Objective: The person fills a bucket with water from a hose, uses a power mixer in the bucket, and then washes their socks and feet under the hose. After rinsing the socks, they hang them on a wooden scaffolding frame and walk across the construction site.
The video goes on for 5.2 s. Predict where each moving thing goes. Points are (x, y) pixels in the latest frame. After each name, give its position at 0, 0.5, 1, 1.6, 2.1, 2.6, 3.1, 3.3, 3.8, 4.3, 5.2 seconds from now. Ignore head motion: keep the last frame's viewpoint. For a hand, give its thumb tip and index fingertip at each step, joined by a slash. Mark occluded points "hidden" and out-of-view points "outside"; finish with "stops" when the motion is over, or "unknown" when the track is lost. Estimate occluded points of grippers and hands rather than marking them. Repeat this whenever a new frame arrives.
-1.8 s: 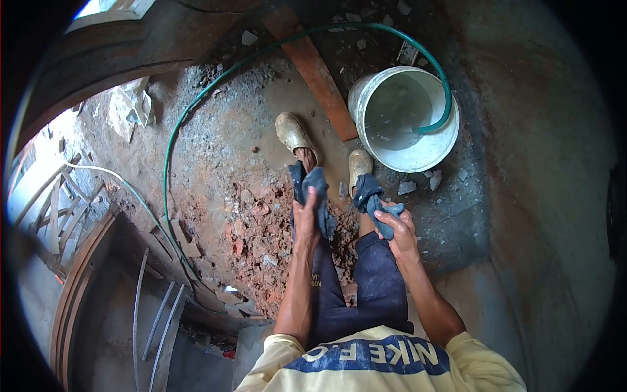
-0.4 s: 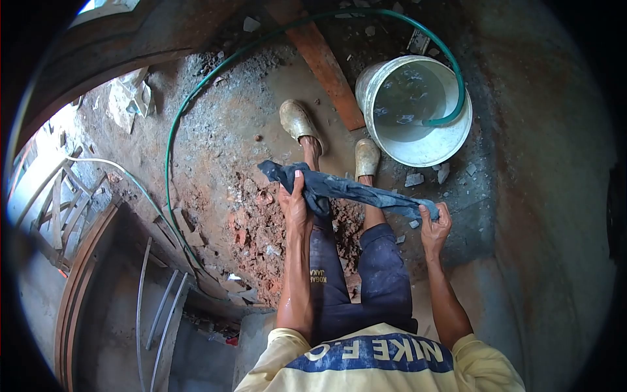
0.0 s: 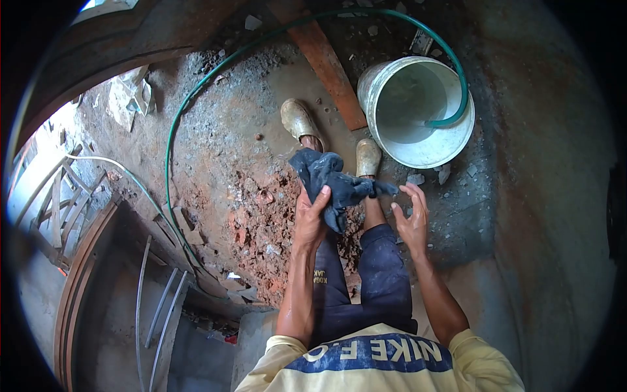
green garden hose with white nozzle: (274, 31) (274, 31) (274, 31) (274, 31) (274, 31) (274, 31) (274, 31) (274, 31) (274, 31) (274, 31) (259, 30)
dark sock: (353, 189) (346, 166) (345, 187) (337, 191) (339, 176) (368, 180) (369, 181) (416, 189) (464, 144) (394, 154) (303, 105)
dark sock: (313, 171) (304, 174) (316, 179) (304, 183) (308, 177) (320, 178) (364, 168) (417, 129) (446, 127) (411, 117) (309, 93)
left hand: (327, 187)/(326, 172) (333, 189)/(318, 178) (343, 196)/(323, 180) (322, 201)/(307, 178) (331, 199)/(317, 173) (322, 191)/(322, 192) (371, 225)/(365, 218) (372, 208)/(365, 194) (339, 163)/(316, 149) (372, 152)/(401, 162) (297, 107)/(308, 110)
right hand: (397, 199)/(406, 190) (361, 198)/(359, 188) (367, 210)/(364, 203) (355, 168)/(355, 168) (348, 185)/(348, 183) (388, 192)/(384, 194) (379, 180)/(384, 177) (459, 175)/(452, 176) (492, 147)/(480, 144) (390, 183)/(402, 181) (462, 140)/(456, 135)

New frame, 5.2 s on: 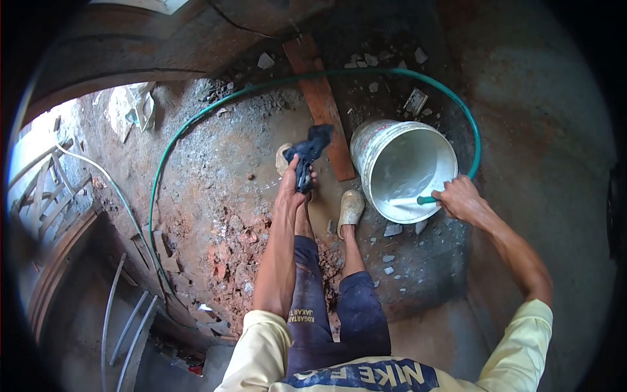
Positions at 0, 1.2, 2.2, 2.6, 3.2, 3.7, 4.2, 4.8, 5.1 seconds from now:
green garden hose with white nozzle: (284, 79) (261, 88) (256, 92) (256, 92) (255, 92) (246, 90) (237, 89) (228, 94) (225, 97)
dark sock: (306, 157) (312, 157) (293, 169) (292, 163) (293, 175) (279, 167) (292, 170) (256, 189) (260, 188)
dark sock: (312, 146) (310, 150) (291, 159) (290, 157) (292, 171) (279, 162) (291, 165) (252, 182) (253, 181)
left hand: (300, 158)/(309, 162) (311, 161)/(318, 162) (292, 178)/(298, 169) (293, 167)/(297, 167) (291, 177)/(300, 171) (281, 175)/(286, 175) (296, 180)/(299, 182) (240, 192)/(258, 186) (250, 187)/(259, 181)
right hand: (444, 201)/(440, 196) (423, 188)/(417, 174) (430, 176)/(424, 161) (426, 172)/(421, 159) (429, 167)/(425, 152) (427, 165)/(422, 152) (402, 184)/(399, 172) (381, 193)/(384, 189) (379, 205)/(380, 200)

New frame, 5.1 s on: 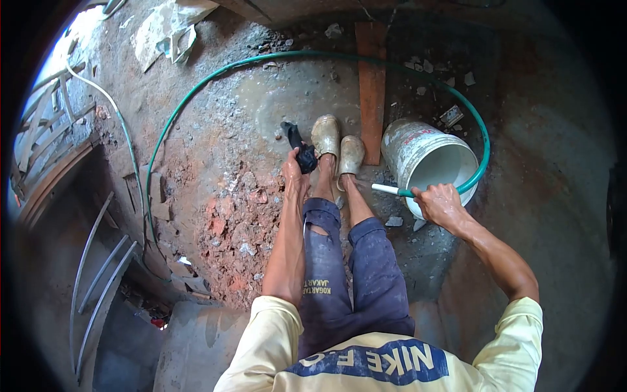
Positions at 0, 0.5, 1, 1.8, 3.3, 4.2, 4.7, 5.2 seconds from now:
green garden hose with white nozzle: (302, 53) (290, 55) (294, 56) (307, 53) (247, 61) stops
dark sock: (303, 152) (331, 152) (337, 152) (339, 150) (414, 153) (441, 206) (377, 202) (272, 177)
dark sock: (297, 143) (331, 145) (335, 146) (338, 144) (414, 150) (443, 199) (375, 198) (271, 172)
left hand: (293, 148)/(302, 145) (332, 157)/(333, 159) (335, 155)/(342, 158) (344, 164)/(341, 157) (422, 149)/(418, 141) (425, 174)/(437, 191) (366, 164)/(384, 184) (265, 165)/(276, 182)
right hand: (421, 199)/(421, 195) (431, 196)/(427, 186) (434, 193)/(431, 180) (438, 197)/(434, 185) (430, 155)/(422, 153) (447, 238)/(454, 235) (393, 221)/(397, 197) (278, 184)/(283, 147)

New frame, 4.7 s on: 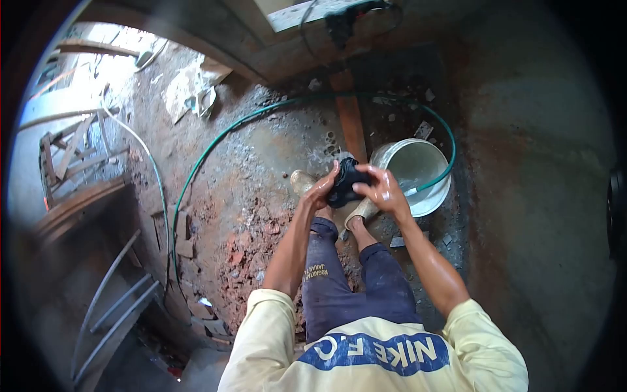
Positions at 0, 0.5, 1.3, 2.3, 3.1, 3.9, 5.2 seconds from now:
dark sock: (347, 183) (272, 175) (180, 196) (70, 111) (61, 104) hidden hidden
dark sock: (345, 180) (272, 172) (179, 195) (70, 111) (61, 105) hidden hidden
left hand: (335, 160)/(355, 176) (268, 168)/(274, 175) (179, 189)/(179, 195) (72, 108)/(71, 110) (63, 102)/(63, 103) (81, 127)/(84, 140) unknown
right hand: (357, 188)/(356, 171) (278, 182)/(278, 153) (174, 205)/(180, 205) (70, 109)/(63, 111) (58, 109)/(60, 105) (162, 23)/(171, 18) unknown

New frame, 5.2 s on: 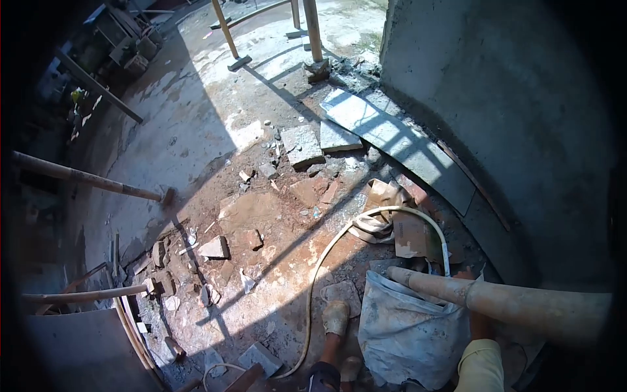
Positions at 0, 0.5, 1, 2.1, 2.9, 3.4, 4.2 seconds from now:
dark sock: hidden outside hidden (81, 115) (122, 22) (137, 0) outside
dark sock: hidden outside hidden (79, 157) (99, 22) outside hidden

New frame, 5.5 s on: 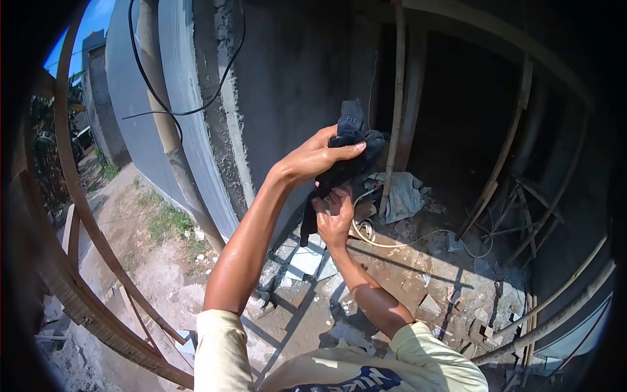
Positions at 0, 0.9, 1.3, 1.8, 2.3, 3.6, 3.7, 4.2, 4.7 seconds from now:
dark sock: (353, 132) (284, 159) (312, 197) (337, 197) (355, 186) hidden hidden hidden hidden
left hand: (360, 148)/(361, 144) (283, 127)/(294, 143) (307, 163)/(317, 184) (338, 138)/(318, 175) (396, 160)/(368, 170) (370, 260)/(372, 248) (355, 272)/(355, 270) outside/(359, 389) outside

